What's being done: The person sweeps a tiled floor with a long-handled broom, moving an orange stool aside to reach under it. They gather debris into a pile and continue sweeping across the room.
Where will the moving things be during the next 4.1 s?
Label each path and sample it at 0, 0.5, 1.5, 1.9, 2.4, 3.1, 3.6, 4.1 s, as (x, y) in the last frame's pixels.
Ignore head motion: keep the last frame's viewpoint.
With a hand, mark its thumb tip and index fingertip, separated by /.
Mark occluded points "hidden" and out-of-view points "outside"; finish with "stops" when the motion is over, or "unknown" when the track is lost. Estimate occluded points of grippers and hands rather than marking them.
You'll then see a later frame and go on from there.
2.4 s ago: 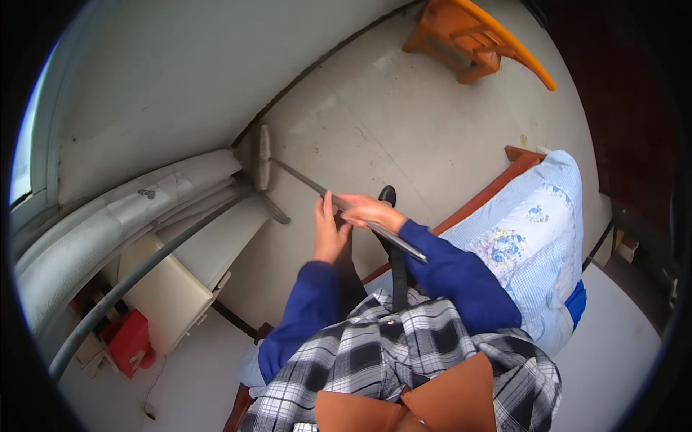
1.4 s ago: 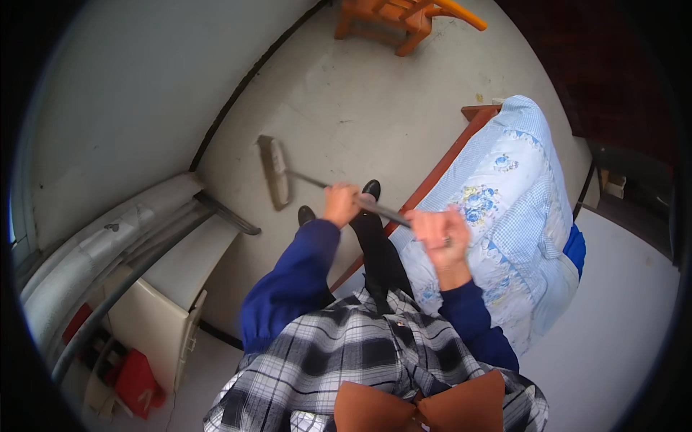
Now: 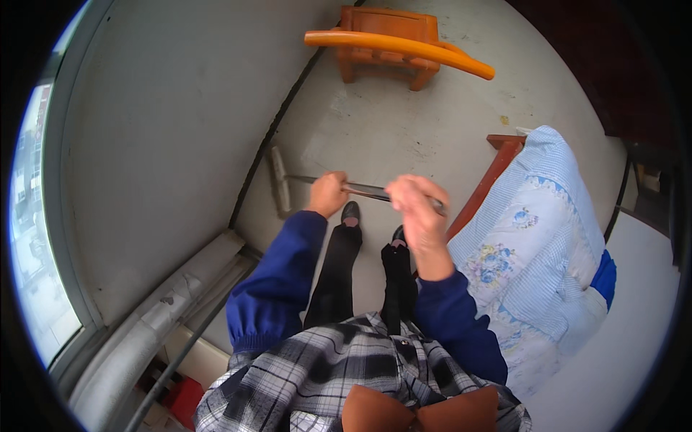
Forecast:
long-handled broom: (319, 181) (352, 120) (485, 242) (434, 241) (423, 195) (407, 229) (446, 143) (436, 172)
left hand: (345, 186)/(343, 184) (393, 144)/(385, 145) (462, 288)/(477, 232) (419, 244)/(396, 237) (407, 160)/(381, 155) (386, 189)/(376, 191) (386, 139)/(370, 142) (435, 115)/(408, 116)
right hand: (404, 187)/(397, 194) (439, 189)/(440, 214) (420, 224)/(430, 232) (390, 221)/(397, 236) (383, 186)/(387, 190) (380, 223)/(381, 223) (402, 141)/(403, 143) (396, 155)/(400, 161)

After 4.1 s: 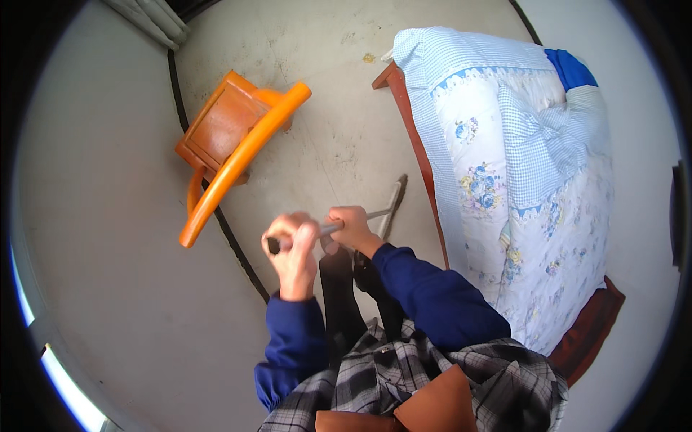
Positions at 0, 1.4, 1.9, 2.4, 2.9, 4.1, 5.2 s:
long-handled broom: (362, 218) (371, 320) (340, 352) (349, 335) (348, 327) (347, 305) (414, 328)
left hand: (306, 225)/(295, 242) (418, 303)/(412, 317) (357, 342)/(333, 353) (365, 304)/(360, 304) (352, 302)/(350, 301) (366, 254)/(361, 249) (421, 301)/(419, 300)
right hand: (327, 222)/(335, 223) (374, 289)/(377, 283) (356, 353)/(353, 351) (385, 354)/(381, 346) (363, 341)/(370, 332) (408, 344)/(414, 339) (441, 333)/(437, 327)

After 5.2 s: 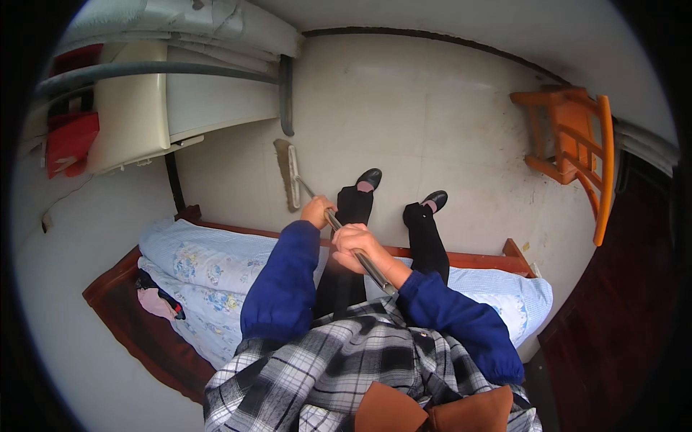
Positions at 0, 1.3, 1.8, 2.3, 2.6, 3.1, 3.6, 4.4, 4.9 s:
long-handled broom: (318, 203) (563, 290) (571, 290) (576, 290) (548, 290) (571, 292) (585, 269) (599, 266) (568, 231)
orange wooden stool with backrest: (569, 138) (569, 138) (585, 141) (568, 151) (560, 147) (570, 156) (581, 180) (579, 166) (428, 128)
left hand: (331, 213)/(334, 211) (594, 176)/(578, 164) (610, 150)/(606, 148) (594, 139)/(590, 134) (566, 131)/(560, 125) (587, 145)/(583, 140) (588, 177)/(587, 170) (564, 147)/(558, 135) (269, 150)/(266, 149)
right hand: (337, 256)/(354, 256) (552, 305)/(550, 310) (564, 302)/(560, 305) (572, 307)/(567, 307) (542, 309)/(539, 313) (513, 374)/(518, 356) (539, 332)/(543, 312) (556, 319)/(559, 308) (551, 278)/(550, 275)

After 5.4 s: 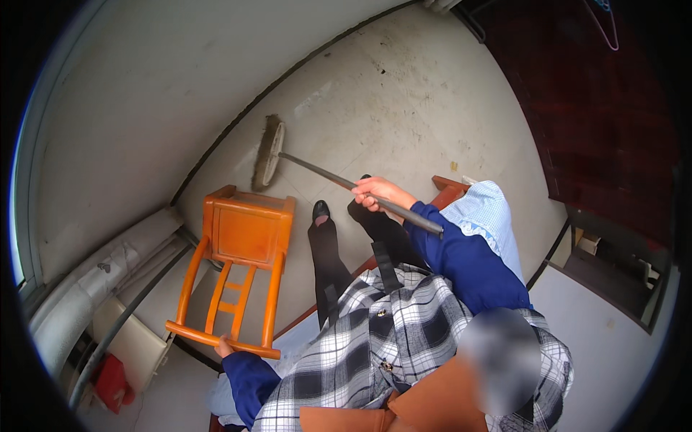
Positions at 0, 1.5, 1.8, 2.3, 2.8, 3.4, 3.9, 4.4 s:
long-handled broom: (330, 176) (469, 196) (447, 187) (338, 121) (355, 106) (415, 67) (457, 124) (444, 120)
orange wooden stool with backrest: (243, 246) (213, 217) stops
left hand: (223, 333)/(218, 335) (248, 245)/(243, 237) (336, 216)/(334, 183) (346, 143)/(346, 137) (363, 129)/(361, 122) (411, 92)/(412, 86) (450, 153)/(452, 149) (430, 140)/(425, 135)
right hand: (353, 189)/(356, 190) (473, 224)/(471, 209) (454, 232)/(454, 207) (356, 150)/(349, 137) (371, 133)/(362, 119) (438, 91)/(429, 86) (482, 168)/(473, 155) (517, 165)/(500, 189)

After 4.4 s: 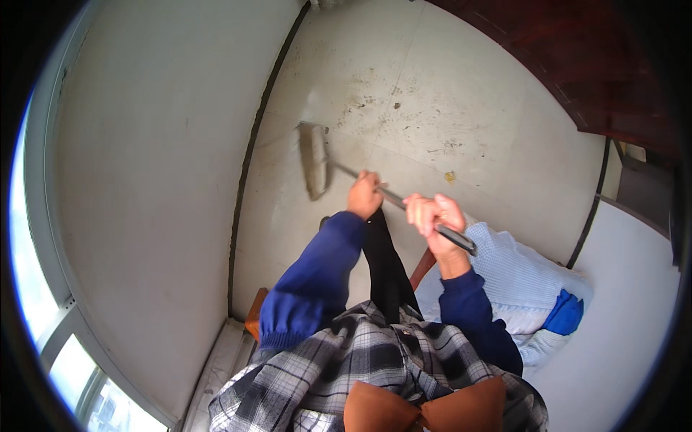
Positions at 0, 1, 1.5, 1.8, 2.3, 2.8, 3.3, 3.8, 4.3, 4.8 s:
long-handled broom: (362, 179) (489, 138) (411, 97) (459, 71) (361, 39) (390, 2) outside outside outside (473, 10)
left hand: (380, 188)/(372, 186) (484, 163)/(482, 160) (401, 128)/(402, 125) (461, 116)/(458, 112) (371, 75)/(367, 75) (381, 36)/(379, 36) (420, 28)/(415, 26) (408, 15)/(402, 12) (409, 18)/(403, 15) (454, 47)/(448, 43)
right hand: (437, 195)/(427, 232) (521, 171)/(534, 187) (473, 124)/(483, 134) (497, 94)/(517, 111) (405, 42)/(419, 49) outside/(453, 7) outside/(494, 8) outside outside (512, 6)/(521, 15)

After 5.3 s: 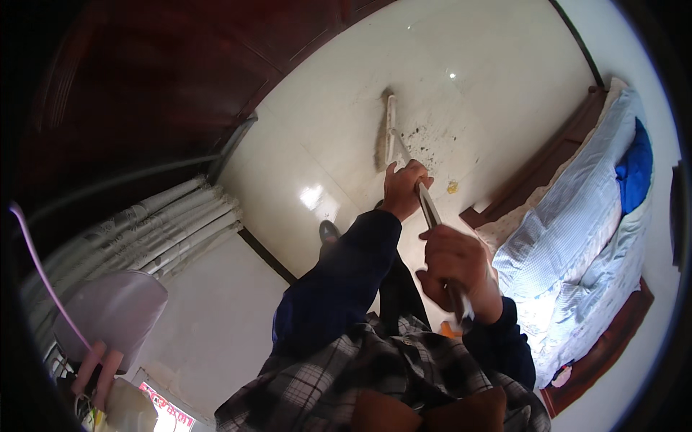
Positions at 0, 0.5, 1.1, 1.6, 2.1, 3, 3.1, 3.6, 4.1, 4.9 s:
long-handled broom: (409, 164) (368, 162) (280, 162) (313, 88) (385, 36) (414, 35) (423, 33) (471, 8) (457, 18) (445, 166)
left hand: (427, 182)/(419, 186) (383, 176)/(377, 179) (301, 177)/(295, 181) (335, 111)/(329, 117) (408, 79)/(400, 80) (407, 64)/(400, 64) (417, 61)/(410, 61) (465, 53)/(457, 52) (445, 60)/(438, 54) (474, 133)/(465, 110)
right hand: (424, 275)/(439, 279) (425, 225)/(438, 226) (321, 188)/(339, 185) (359, 85)/(369, 87) (441, 57)/(458, 73) (466, 49)/(474, 59) (474, 47)/(485, 59) (515, 14)/(533, 29) outside/(480, 5) (412, 153)/(414, 161)

